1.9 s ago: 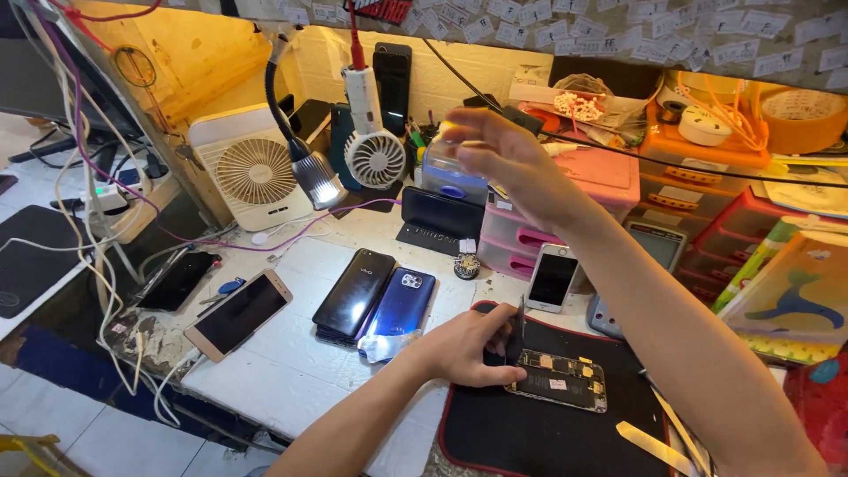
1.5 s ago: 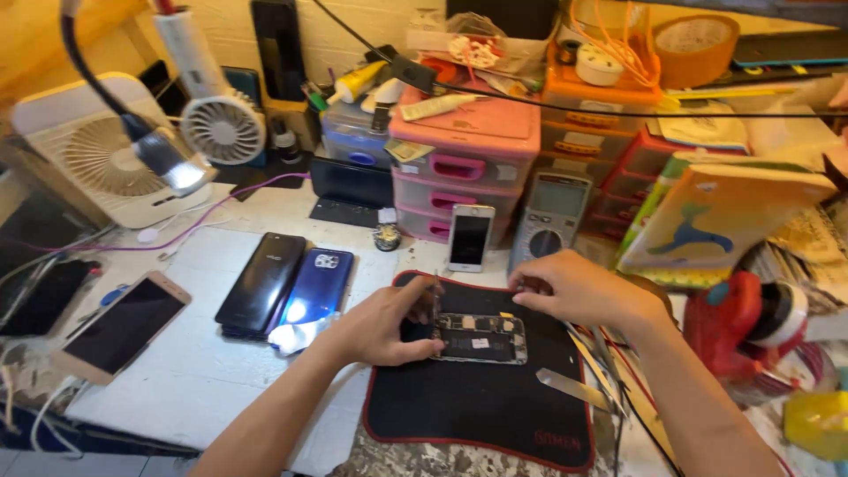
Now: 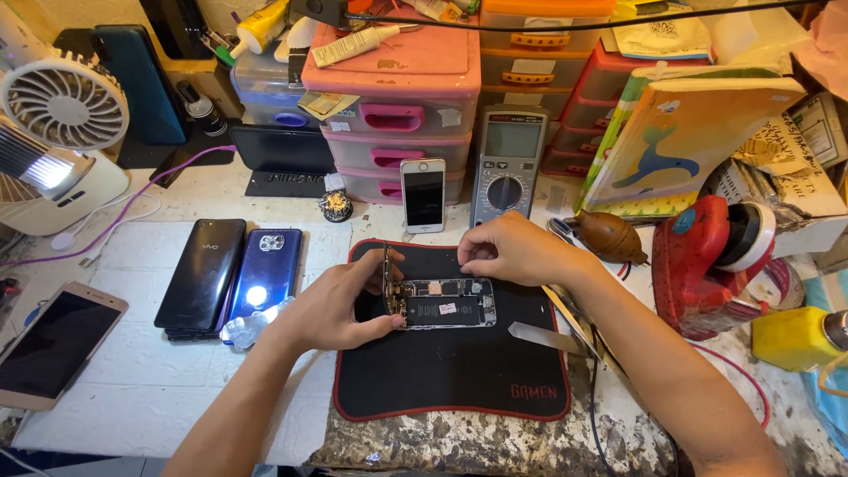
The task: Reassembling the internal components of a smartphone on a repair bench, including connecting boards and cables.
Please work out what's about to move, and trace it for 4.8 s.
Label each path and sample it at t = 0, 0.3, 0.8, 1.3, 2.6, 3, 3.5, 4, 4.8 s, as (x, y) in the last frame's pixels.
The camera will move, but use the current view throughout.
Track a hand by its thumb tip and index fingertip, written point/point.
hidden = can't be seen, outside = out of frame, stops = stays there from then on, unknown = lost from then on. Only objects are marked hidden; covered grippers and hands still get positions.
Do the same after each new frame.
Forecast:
right hand: (468, 270)/(465, 271) (465, 277)/(462, 280) (464, 278)/(462, 283) (460, 282)/(457, 287) (471, 281)/(466, 278) (468, 281)/(464, 278) (465, 286)/(466, 280) (460, 284)/(461, 280) (462, 291)/(456, 289)

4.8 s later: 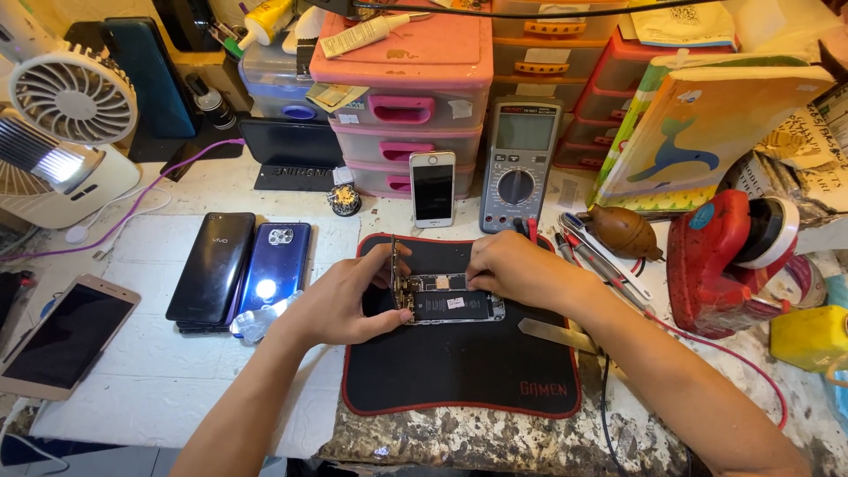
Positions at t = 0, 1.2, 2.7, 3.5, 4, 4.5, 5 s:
silver precision screwdriver: hidden hidden (545, 259) (492, 220) (482, 222) stops
right hand: (471, 286)/(465, 284) (477, 284)/(469, 280) (549, 268)/(559, 264) (494, 232)/(481, 204) (483, 233)/(482, 202) (479, 238)/(479, 209) (476, 238)/(475, 210)

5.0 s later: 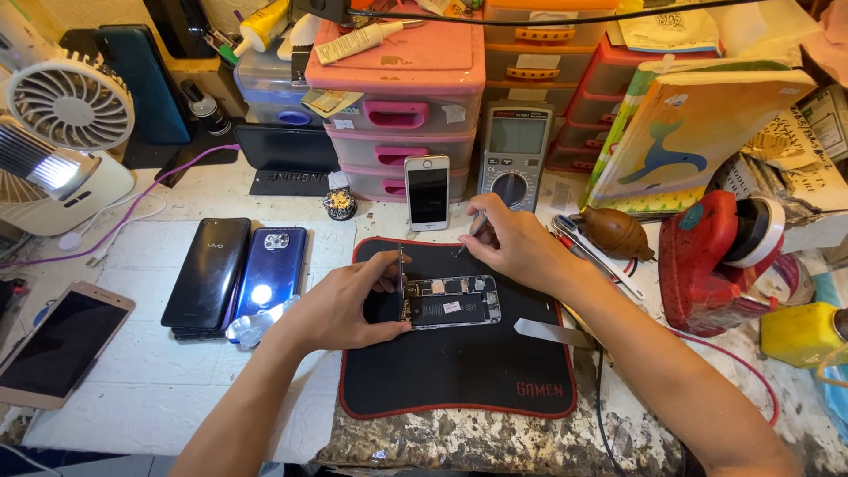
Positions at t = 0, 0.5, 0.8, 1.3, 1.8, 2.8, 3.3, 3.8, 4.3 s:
silver precision screwdriver: (473, 229) (497, 230) (510, 246) (511, 250) (510, 250) (503, 250) (459, 264) (448, 274) (471, 258)
right hand: (471, 241)/(469, 214) (490, 229)/(505, 201) (501, 245)/(519, 224) (501, 249)/(522, 230) (501, 252)/(519, 231) (490, 255)/(509, 237) (458, 274)/(454, 260) (453, 287)/(444, 278) (466, 273)/(463, 252)

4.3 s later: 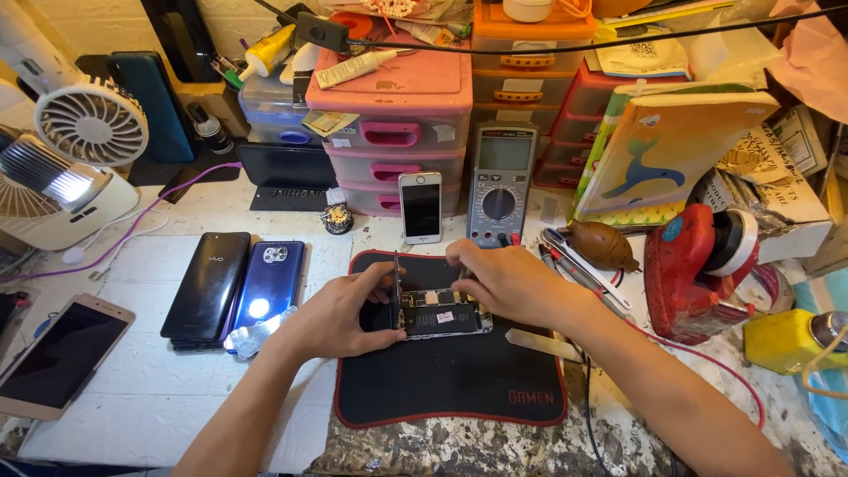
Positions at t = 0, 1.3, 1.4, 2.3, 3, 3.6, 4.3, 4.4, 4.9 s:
silver precision screwdriver: (462, 269) (465, 263) (464, 263) (463, 263) (466, 249) (462, 250) (492, 252) stops
right hand: (458, 283)/(455, 263) (464, 279)/(457, 259) (463, 280)/(456, 259) (463, 278)/(456, 258) (458, 261)/(460, 246) (455, 257)/(461, 242) (484, 247)/(503, 228) stops

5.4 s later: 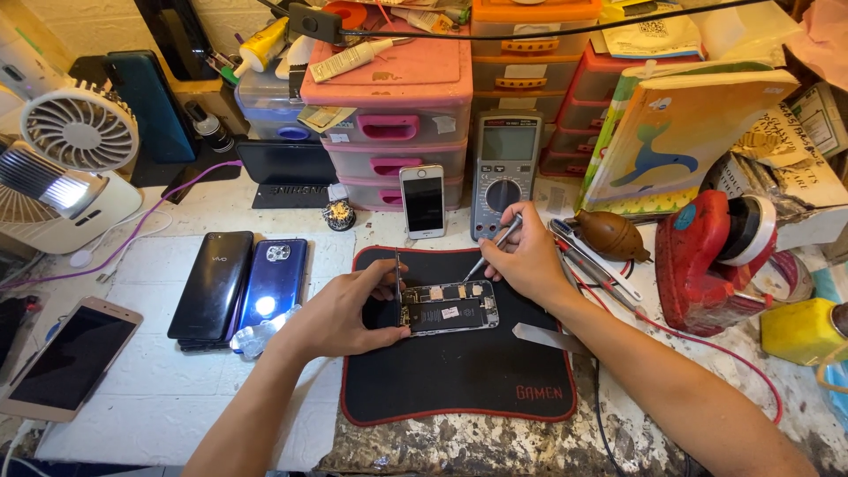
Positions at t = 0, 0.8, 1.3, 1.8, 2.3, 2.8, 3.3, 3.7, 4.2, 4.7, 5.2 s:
silver precision screwdriver: (493, 246) (492, 247) (483, 251) (462, 266) (456, 266) (452, 267) (454, 266) (463, 259) (461, 263) stops
right hand: (485, 242)/(502, 223) (483, 244)/(501, 223) (474, 252)/(488, 232) (447, 272)/(450, 247) (447, 276)/(441, 255) (450, 275)/(438, 248) (455, 275)/(443, 255) (458, 270)/(449, 248) (454, 276)/(448, 248) (448, 278)/(445, 257) (451, 272)/(448, 249)

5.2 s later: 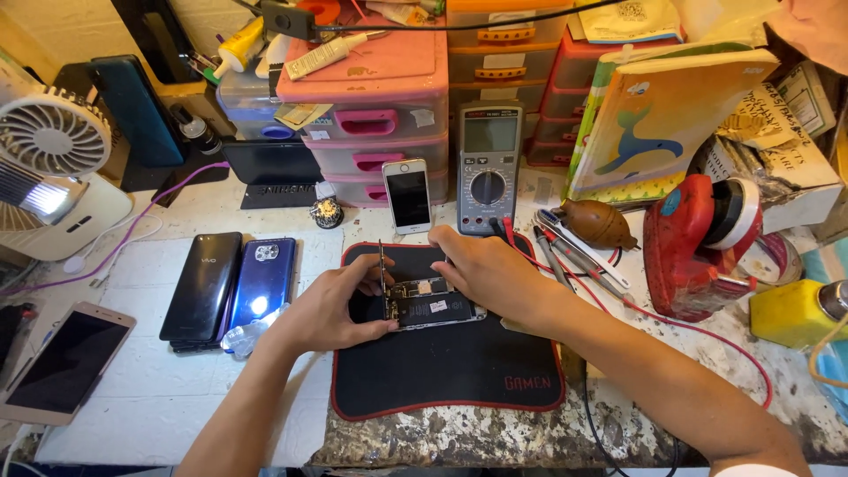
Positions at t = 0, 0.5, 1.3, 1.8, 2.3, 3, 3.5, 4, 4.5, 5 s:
silver precision screwdriver: (447, 261) (449, 261) (445, 264) (451, 260) (473, 224) (489, 248) (482, 250) (475, 252) (467, 254) (467, 254)
left hand: (392, 329)/(386, 265) (393, 330)/(388, 266) (392, 330)/(386, 265) (395, 331)/(388, 267) (393, 332)/(388, 266) (401, 328)/(396, 272) (411, 324)/(407, 271) (372, 282)/(380, 268) (363, 294)/(377, 284) (365, 294)/(377, 279)
right hand: (439, 264)/(436, 242) (450, 278)/(442, 257) (446, 275)/(440, 262) (447, 274)/(445, 254) (494, 255)/(458, 226) (514, 263)/(480, 230) (448, 320)/(435, 271) (458, 320)/(439, 297) (457, 321)/(431, 297) (458, 322)/(431, 295)

